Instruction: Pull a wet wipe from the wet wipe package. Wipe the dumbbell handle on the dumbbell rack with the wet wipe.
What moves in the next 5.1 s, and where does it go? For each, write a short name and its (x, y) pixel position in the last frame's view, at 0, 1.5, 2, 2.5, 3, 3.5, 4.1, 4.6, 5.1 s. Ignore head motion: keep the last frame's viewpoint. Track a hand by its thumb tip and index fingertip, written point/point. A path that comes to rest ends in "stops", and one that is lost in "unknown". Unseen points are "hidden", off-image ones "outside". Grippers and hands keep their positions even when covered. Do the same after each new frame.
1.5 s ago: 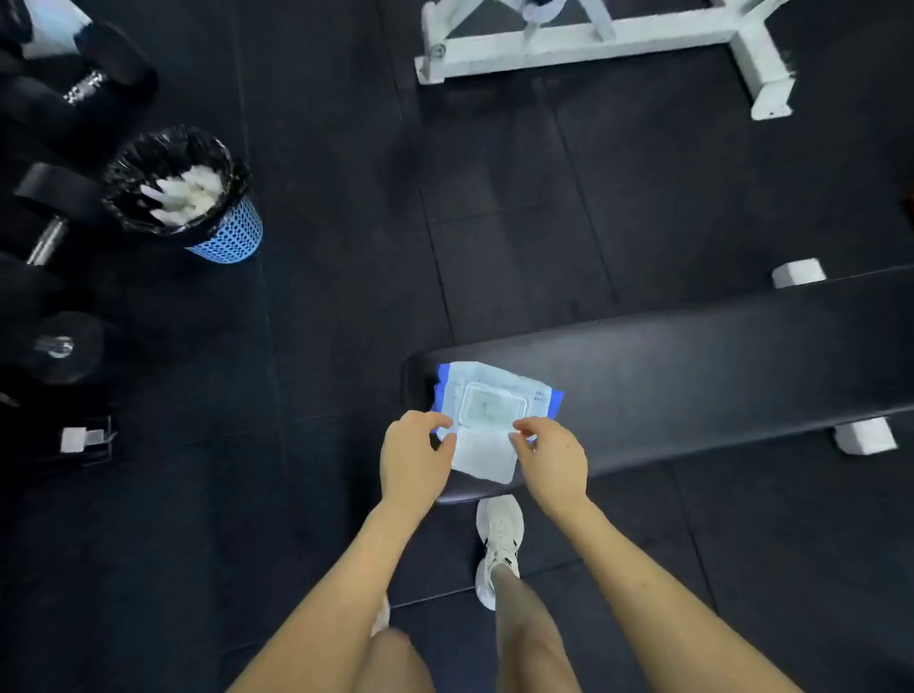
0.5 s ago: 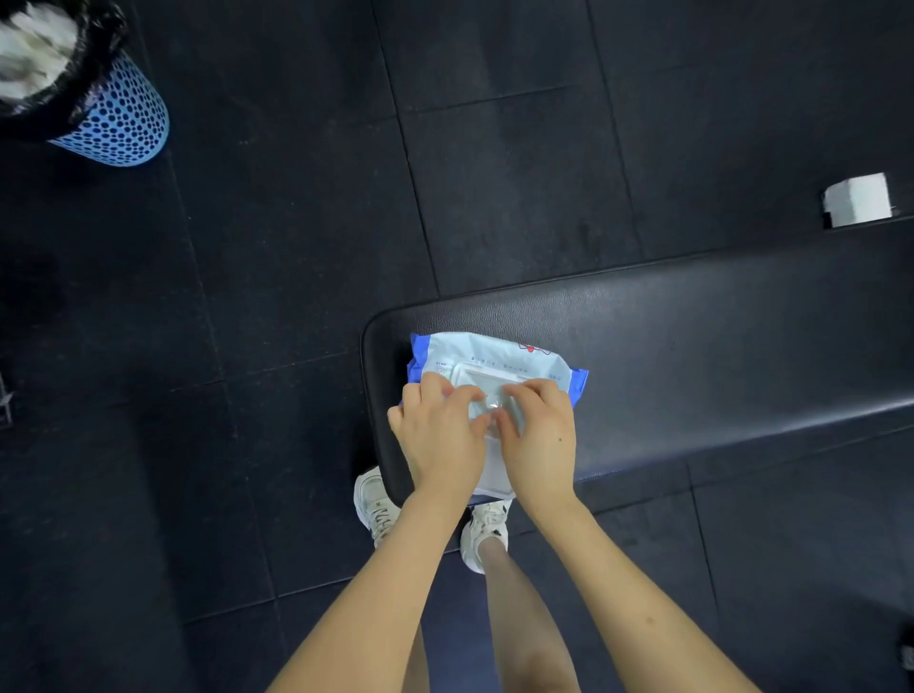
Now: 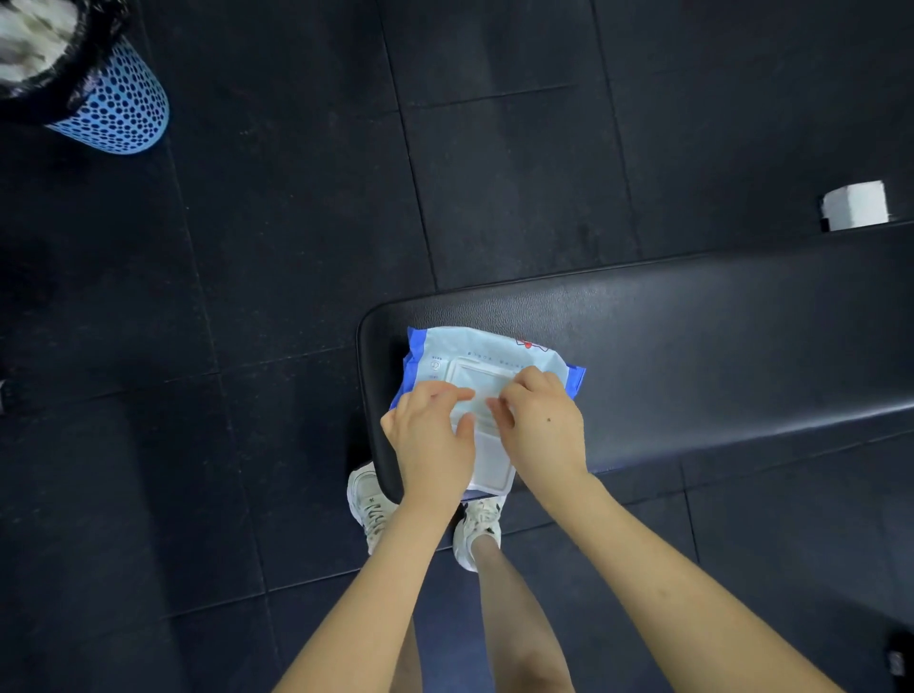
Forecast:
white wet wipe: hidden (483, 393) (501, 408) (554, 457) (336, 513) hidden hidden hidden hidden
left hand: (465, 412)/(470, 390) (464, 415)/(456, 363) (465, 412)/(453, 357) (458, 433)/(464, 366) (305, 509)/(300, 527) unknown
right hand: (495, 408)/(511, 419) (476, 419)/(489, 394) (527, 405)/(526, 416) (608, 396)/(601, 418) (397, 471)/(365, 441) unknown

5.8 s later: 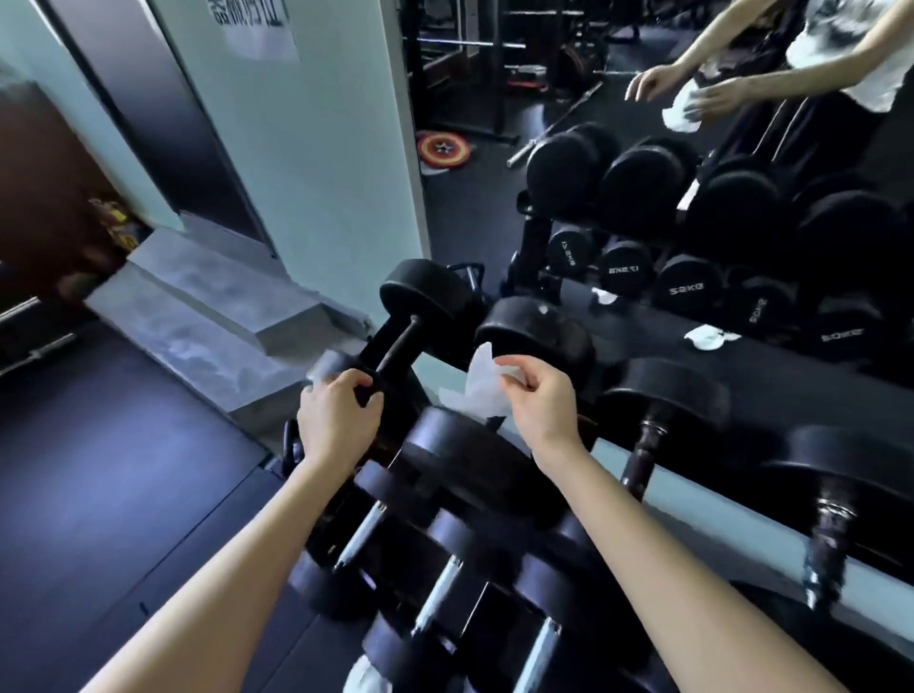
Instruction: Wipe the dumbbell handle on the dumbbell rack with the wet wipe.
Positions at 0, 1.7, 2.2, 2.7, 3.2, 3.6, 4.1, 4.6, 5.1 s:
white wet wipe: (483, 387) (405, 343) (400, 364) (394, 341) (396, 341) (396, 345) (410, 343) (409, 344) (401, 342)
left hand: (375, 392)/(369, 380) (355, 345)/(367, 340) (356, 344)/(366, 341) (390, 326)/(388, 323) (392, 337)/(388, 330) (395, 334)/(397, 337) (416, 328)/(416, 329) (413, 331)/(414, 336) (412, 336)/(389, 337)
right hand: (502, 375)/(489, 362) (404, 336)/(405, 337) (396, 360)/(411, 362) (399, 337)/(404, 324) (393, 336)/(399, 333) (402, 341)/(407, 344) (422, 329)/(419, 338) (416, 330)/(413, 338) (412, 331)/(412, 339)

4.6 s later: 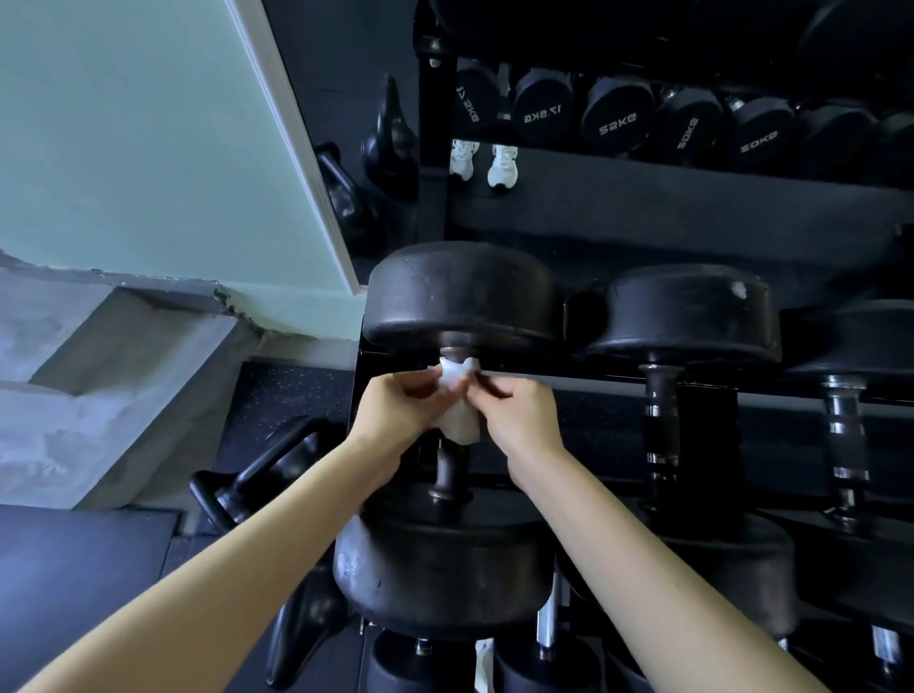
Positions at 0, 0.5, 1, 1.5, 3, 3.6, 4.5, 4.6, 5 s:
white wet wipe: (458, 400) (455, 408) (459, 420) (453, 393) (473, 463) (451, 435) (480, 405) (478, 405) (504, 451)
left hand: (462, 380)/(443, 372) (472, 392)/(444, 418) (456, 426)/(423, 433) (448, 376)/(452, 376) (484, 439)/(482, 446) (407, 424)/(407, 411) (389, 426)/(396, 401) (390, 426)/(395, 401) (406, 431)/(394, 401)
right hand: (464, 374)/(459, 385) (458, 377)/(456, 386) (477, 409)/(496, 417) (462, 370)/(475, 407) (483, 437)/(477, 426) (456, 413)/(468, 390) (463, 377)/(466, 371) (460, 375)/(460, 378) (483, 441)/(496, 413)

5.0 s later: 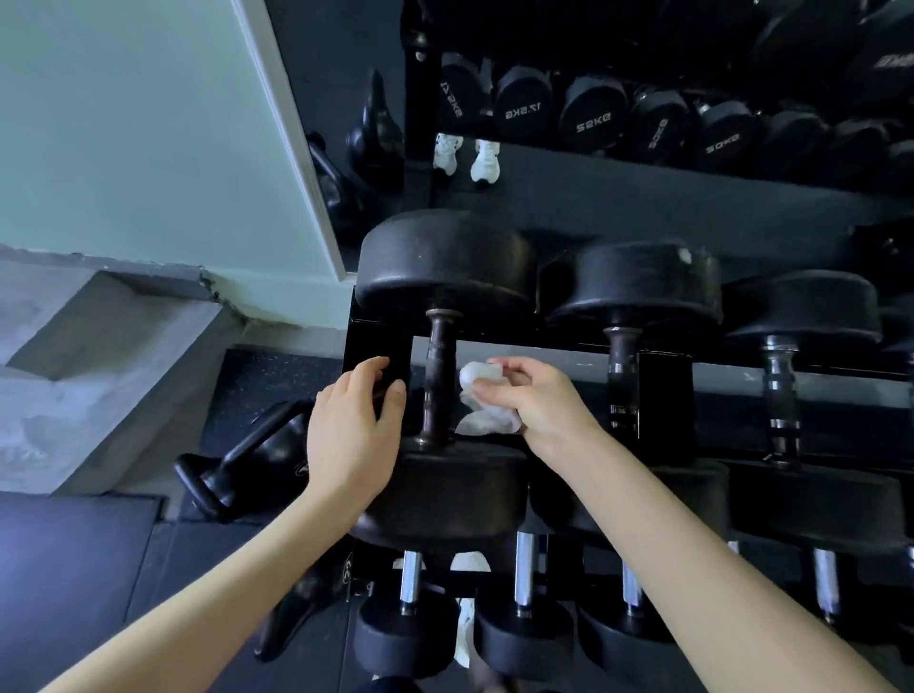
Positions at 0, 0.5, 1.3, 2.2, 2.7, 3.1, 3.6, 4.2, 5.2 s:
white wet wipe: (484, 400) (636, 415) (632, 358) (636, 382) (638, 395) (624, 388) (629, 375) (619, 393) (617, 373)
left hand: (397, 379)/(385, 356) (616, 424)/(610, 395) (619, 381)/(634, 366) (678, 468)/(583, 408) (683, 466)/(592, 408) (681, 465)/(591, 402) (683, 458)/(595, 408) (591, 378)/(579, 373) (624, 353)/(613, 351)
right hand: (465, 390)/(477, 368) (641, 384)/(644, 379) (633, 376)/(631, 384) unknown

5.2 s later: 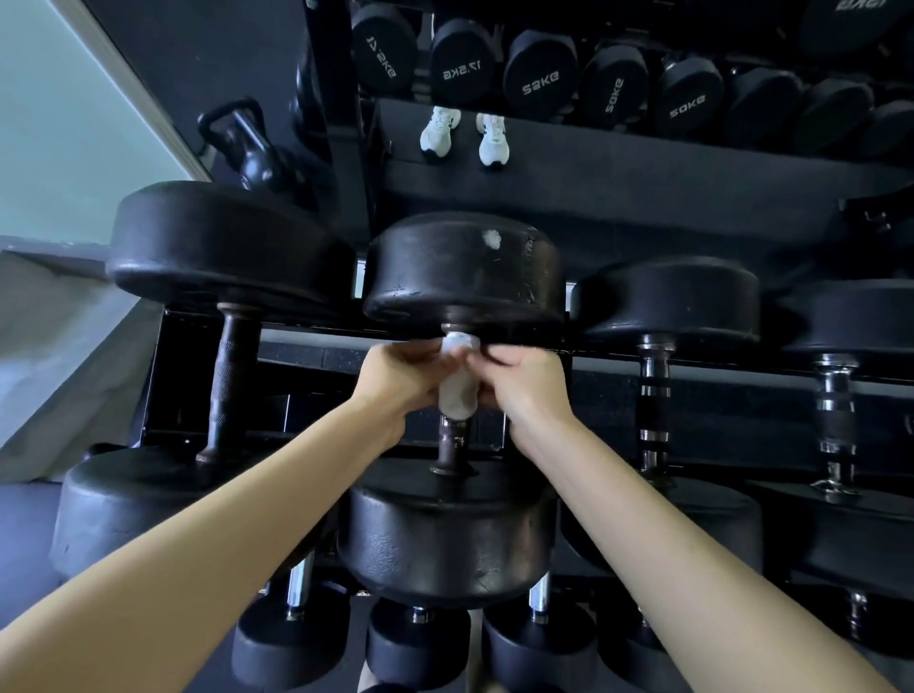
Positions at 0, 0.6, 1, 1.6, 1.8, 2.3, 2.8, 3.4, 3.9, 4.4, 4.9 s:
white wet wipe: (458, 376) (454, 373) (450, 431) (452, 436) (465, 421) (516, 404) (483, 381) (486, 404) (447, 411) (452, 401) (454, 366)
left hand: (463, 353)/(459, 350) (464, 340)/(455, 352) (464, 433)/(420, 452) (458, 461)/(433, 444) (454, 434)/(433, 427) (470, 413)/(477, 401) (449, 510)/(431, 469) (445, 501)/(433, 465) (403, 512)/(396, 477) (472, 389)/(449, 371) (460, 356)/(447, 358)
right hand: (460, 358)/(457, 355) (459, 351)/(464, 365) (445, 431)/(471, 450) (456, 462)/(467, 449) (480, 436)/(483, 435) (534, 397)/(516, 363) (490, 389)/(474, 391) (489, 416)/(459, 387) (495, 421)/(425, 422) (463, 398)/(460, 363) (515, 395)/(504, 385)

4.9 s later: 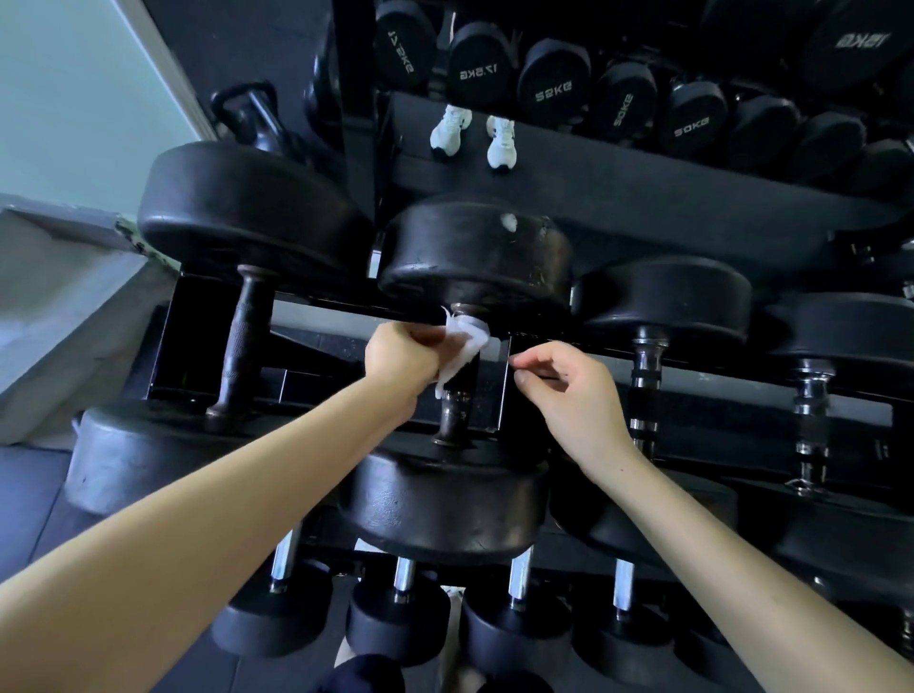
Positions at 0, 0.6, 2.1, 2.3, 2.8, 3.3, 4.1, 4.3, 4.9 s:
white wet wipe: (461, 344) (462, 343) (677, 385) (648, 387) (656, 399) (651, 396) (641, 398) (643, 363) (636, 395)
left hand: (467, 336)/(455, 336) (479, 339)/(473, 335) (690, 494)/(651, 452) (678, 508)/(646, 465) (647, 405)/(641, 394) (646, 387)/(625, 413) (641, 380)/(624, 394) (643, 338)/(637, 362) (636, 375)/(621, 380)
right hand: (518, 374)/(508, 364) (529, 372)/(521, 363) (686, 389)/(667, 351) (651, 390)/(625, 372) (658, 402)/(652, 373) (671, 394)/(660, 427) (641, 381)/(645, 400) (648, 340)/(647, 352) (645, 374)/(642, 388)

